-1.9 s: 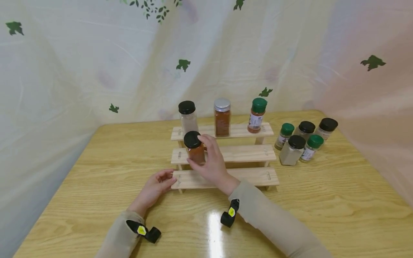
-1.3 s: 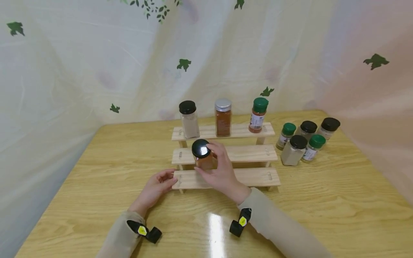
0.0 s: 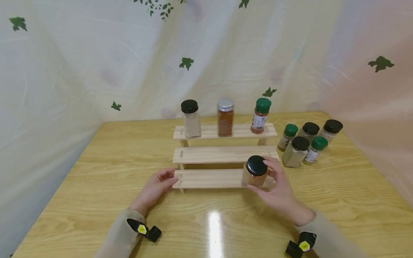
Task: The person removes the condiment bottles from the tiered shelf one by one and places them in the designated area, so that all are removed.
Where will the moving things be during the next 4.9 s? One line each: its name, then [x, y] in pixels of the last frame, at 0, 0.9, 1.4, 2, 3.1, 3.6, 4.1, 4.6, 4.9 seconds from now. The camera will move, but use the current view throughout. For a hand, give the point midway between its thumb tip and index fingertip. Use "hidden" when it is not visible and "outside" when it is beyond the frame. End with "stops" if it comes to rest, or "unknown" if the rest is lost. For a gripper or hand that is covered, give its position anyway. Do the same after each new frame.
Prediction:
black-lidded jar of orange spice: [255, 171] [321, 170] [340, 167] [353, 162] [343, 156] [338, 153] [335, 151] stops
right hand: [258, 174] [326, 172] [346, 169] [357, 161] [345, 153] [339, 151] [338, 148] stops

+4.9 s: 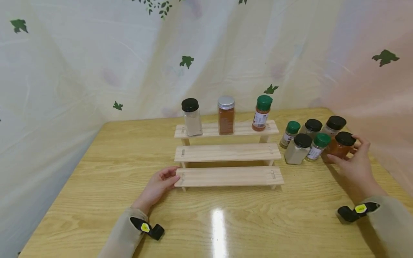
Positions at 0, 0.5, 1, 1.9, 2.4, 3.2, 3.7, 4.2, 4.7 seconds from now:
right hand: [342, 144] [356, 141] [357, 139] [305, 133] [286, 127] [270, 113] [264, 112] [261, 111] [261, 114]

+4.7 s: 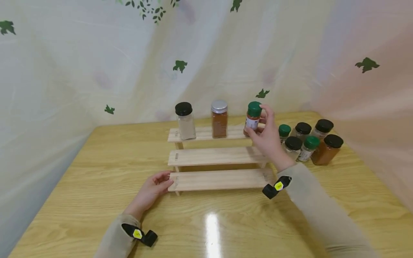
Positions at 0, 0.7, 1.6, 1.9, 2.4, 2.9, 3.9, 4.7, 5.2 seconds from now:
green-capped bottle of red spice: [252, 119] [251, 141] [267, 158] [281, 164] [296, 165] [297, 168] stops
right hand: [253, 117] [253, 138] [269, 154] [283, 160] [300, 161] [302, 164] [298, 168] [297, 168] [301, 163]

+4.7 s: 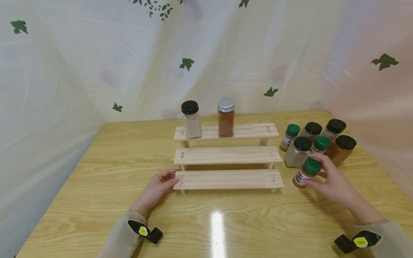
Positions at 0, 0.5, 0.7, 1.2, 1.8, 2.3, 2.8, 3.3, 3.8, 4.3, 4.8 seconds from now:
right hand: [306, 169] [311, 165] [312, 162] [298, 159] [266, 155] [243, 145] [236, 126] [229, 118] [226, 116] stops

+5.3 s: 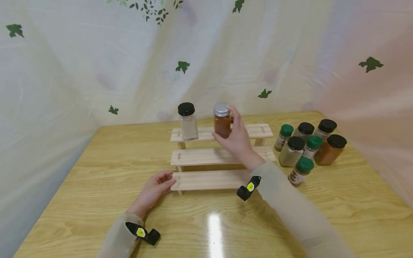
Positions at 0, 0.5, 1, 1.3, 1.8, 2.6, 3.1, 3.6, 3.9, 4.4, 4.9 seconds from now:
silver-lidded jar of red-brown spice: [222, 122] [225, 134] [232, 146] [237, 151] [252, 158] [309, 158] [332, 154] [335, 157] [330, 161] [325, 164] [326, 165]
right hand: [220, 120] [225, 133] [234, 145] [240, 149] [256, 156] [314, 160] [335, 152] [340, 156] [334, 159] [329, 161] [327, 164]

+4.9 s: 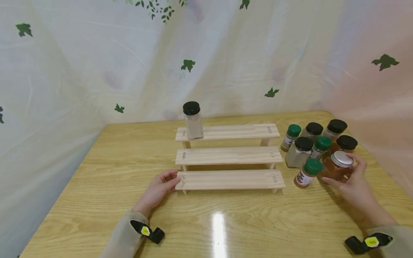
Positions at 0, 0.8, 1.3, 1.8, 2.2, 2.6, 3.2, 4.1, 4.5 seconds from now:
right hand: [336, 165] [341, 162] [351, 158] [347, 153] [326, 149] [298, 150] [261, 146] [212, 124] [199, 120]

